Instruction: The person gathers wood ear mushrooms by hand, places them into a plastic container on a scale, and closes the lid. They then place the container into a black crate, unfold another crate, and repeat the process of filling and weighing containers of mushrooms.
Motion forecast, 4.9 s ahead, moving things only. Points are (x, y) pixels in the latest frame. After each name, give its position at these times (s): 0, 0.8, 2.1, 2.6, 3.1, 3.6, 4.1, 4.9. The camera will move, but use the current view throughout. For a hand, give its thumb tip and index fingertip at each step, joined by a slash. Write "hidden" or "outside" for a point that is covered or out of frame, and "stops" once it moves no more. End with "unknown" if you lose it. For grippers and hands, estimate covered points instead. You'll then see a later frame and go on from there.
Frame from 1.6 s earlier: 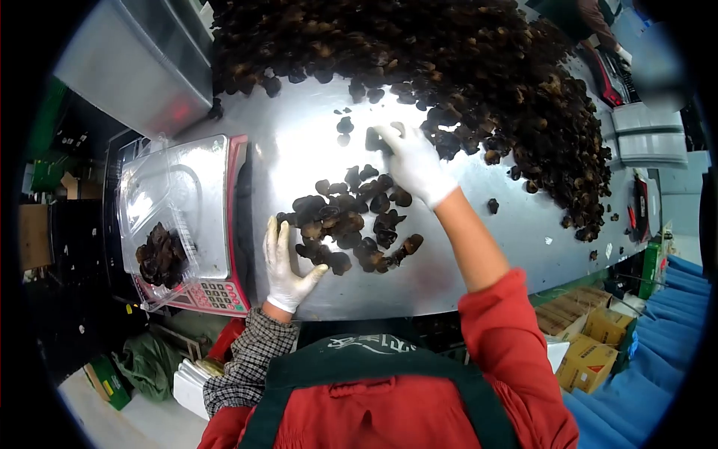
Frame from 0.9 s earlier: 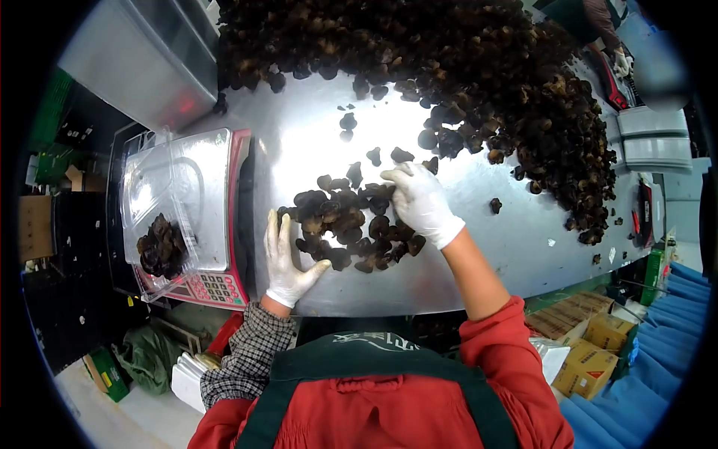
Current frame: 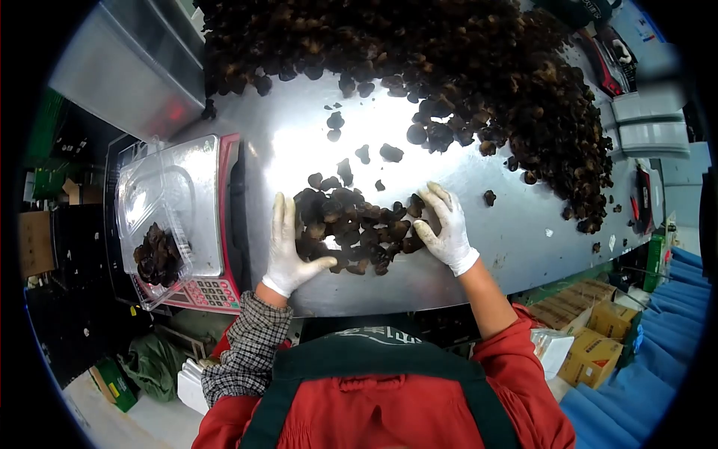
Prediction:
clear plastic clamshell container: (157, 233) (157, 233) (146, 254) (159, 245) (163, 238) (163, 239) (173, 244) (109, 264)
handful of wood ear mushrooms: (357, 230) (363, 234) (157, 254) (157, 254) (157, 254) (157, 254) (161, 251) (106, 266)
left hand: (337, 263)/(291, 199) (355, 249)/(355, 211) (99, 279)/(107, 242) (104, 285)/(98, 273) (128, 302)/(122, 298) (114, 298)/(137, 280) (147, 299)/(149, 293) (108, 273)/(110, 271)
right hand: (415, 222)/(422, 191) (372, 254)/(360, 213) (278, 179)/(280, 151) (156, 246)/(145, 226) (159, 237)/(156, 222) (142, 117)/(145, 134) (193, 267)/(200, 257) (122, 268)/(132, 239)

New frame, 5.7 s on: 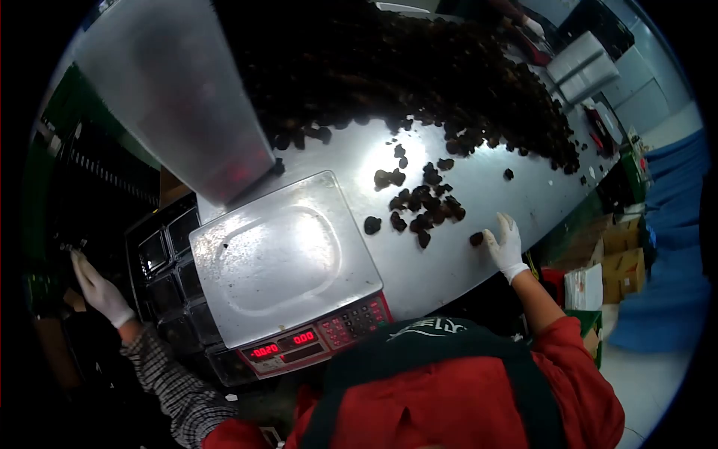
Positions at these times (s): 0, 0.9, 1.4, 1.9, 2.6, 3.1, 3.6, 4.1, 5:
clear plastic clamshell container: hidden hidden (195, 280) (271, 303) stops
handful of wood ear mushrooms: (424, 202) (424, 202) (424, 202) (424, 202) (424, 202) (424, 202) (424, 202) (424, 202) (422, 219)
right hand: (487, 232)/(500, 214) (475, 249)/(489, 229) (451, 221)/(455, 218) (550, 227)/(548, 224) (440, 189)/(439, 188) (475, 196)/(474, 190) (474, 181)/(473, 177) (557, 239)/(556, 230) (420, 180)/(408, 167)

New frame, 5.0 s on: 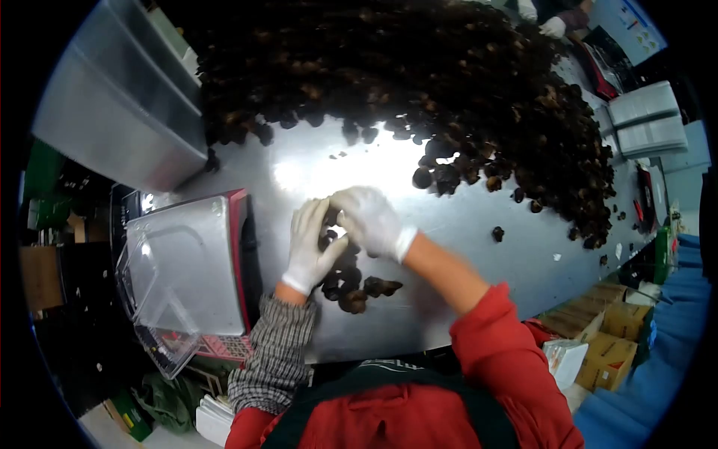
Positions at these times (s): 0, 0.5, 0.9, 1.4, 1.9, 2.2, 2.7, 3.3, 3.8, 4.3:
handful of wood ear mushrooms: (346, 264) (347, 272) (347, 272) (347, 272) (347, 272) (347, 272) (347, 272) (409, 264) (417, 277) (389, 278)
left hand: (345, 241)/(324, 201) (317, 266)/(306, 227) (318, 268)/(305, 229) (317, 269)/(305, 229) (319, 268)/(306, 229) (319, 267)/(306, 229) (319, 269)/(307, 230) (430, 208)/(415, 173) (441, 301)/(438, 262) (376, 305)/(373, 256)
right hand: (342, 222)/(334, 200) (421, 225)/(430, 187) (436, 133)/(447, 107) (420, 165)/(425, 139) (469, 179)/(478, 160) (453, 259)/(458, 236) (446, 234)/(445, 221) (483, 270)/(482, 256) (443, 301)/(456, 258) (428, 309)/(431, 260)

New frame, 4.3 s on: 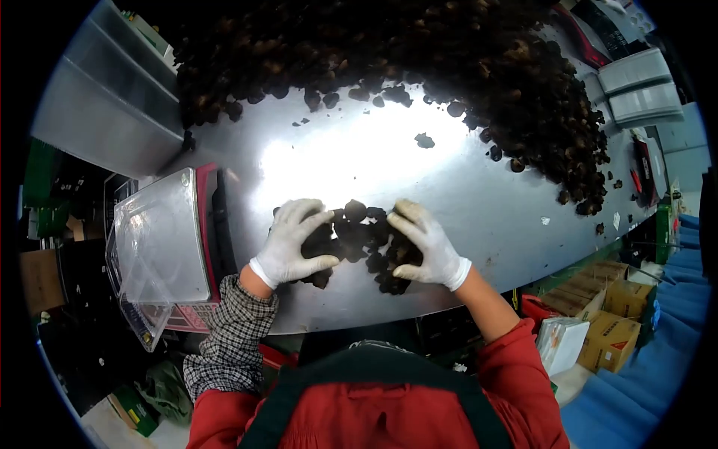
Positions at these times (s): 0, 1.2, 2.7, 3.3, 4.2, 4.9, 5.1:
clear plastic clamshell container: (140, 286) (140, 286) (141, 264) (145, 261) (145, 261) (147, 268) (151, 260)
handful of wood ear mushrooms: (357, 241) (359, 233) (157, 261) (157, 261) (157, 261) (149, 261) (154, 254)
left hand: (335, 266)/(331, 214) (361, 253)/(347, 206) (118, 293)/(111, 268) (105, 310)/(104, 301) (103, 329)/(102, 321) (125, 310)/(142, 297) (141, 310)/(147, 301)
right hand: (393, 270)/(391, 216) (353, 238)/(358, 205) (110, 229)/(121, 204) (348, 276)/(349, 254) (127, 159)/(151, 154) (161, 282)/(145, 240) (174, 271)/(182, 257)

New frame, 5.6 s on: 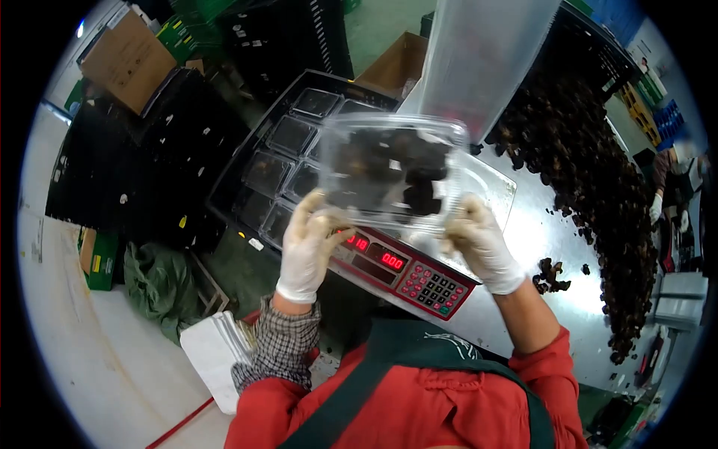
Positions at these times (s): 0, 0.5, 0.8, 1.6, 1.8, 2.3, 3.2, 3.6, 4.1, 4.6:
clear plastic clamshell container: (393, 171) (241, 197) (250, 199) (250, 198) (250, 198) (250, 198) (250, 198) (250, 198) (250, 198) hidden
black folding crate: hidden hidden hidden outside outside outside outside (221, 3) (229, 45) (247, 111)
handful of wood ear mushrooms: (393, 171) (241, 197) (250, 200) (251, 198) (251, 198) (251, 198) (251, 198) (251, 198) hidden hidden
left hand: (325, 215)/(323, 194) (236, 194)/(220, 201) (269, 211)/(261, 207) (211, 214)/(207, 209) (196, 193)/(195, 188) (203, 128)/(203, 121) (262, 15)/(265, 4) (228, 24)/(230, 16) (210, 36)/(211, 31) (239, 99)/(247, 101)
right hand: (447, 223)/(453, 217) (513, 238)/(509, 222) (554, 295)/(550, 289) (536, 244)/(530, 235) (505, 236)/(500, 219) (315, 216)/(331, 209) (228, 279)/(230, 281) (241, 77)/(252, 80) (221, 62)/(220, 68) (255, 191)/(273, 204)

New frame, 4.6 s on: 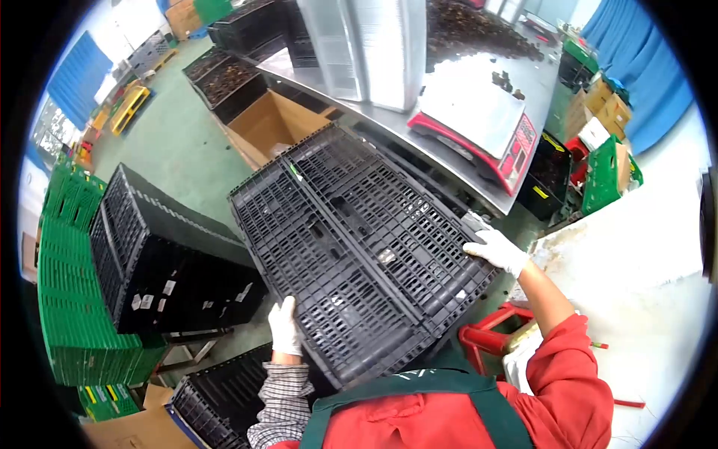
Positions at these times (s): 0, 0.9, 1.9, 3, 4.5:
black folding crate: (359, 253) (382, 236) (417, 221) (406, 237) (514, 197)
left hand: (290, 298)/(294, 288) (368, 298)/(350, 294) (416, 283)/(405, 269) (331, 189)/(328, 166) outside
right hand: (464, 248)/(468, 240) (500, 233)/(509, 216) (448, 201)/(448, 195) (399, 287)/(411, 282) (617, 261)/(614, 257)

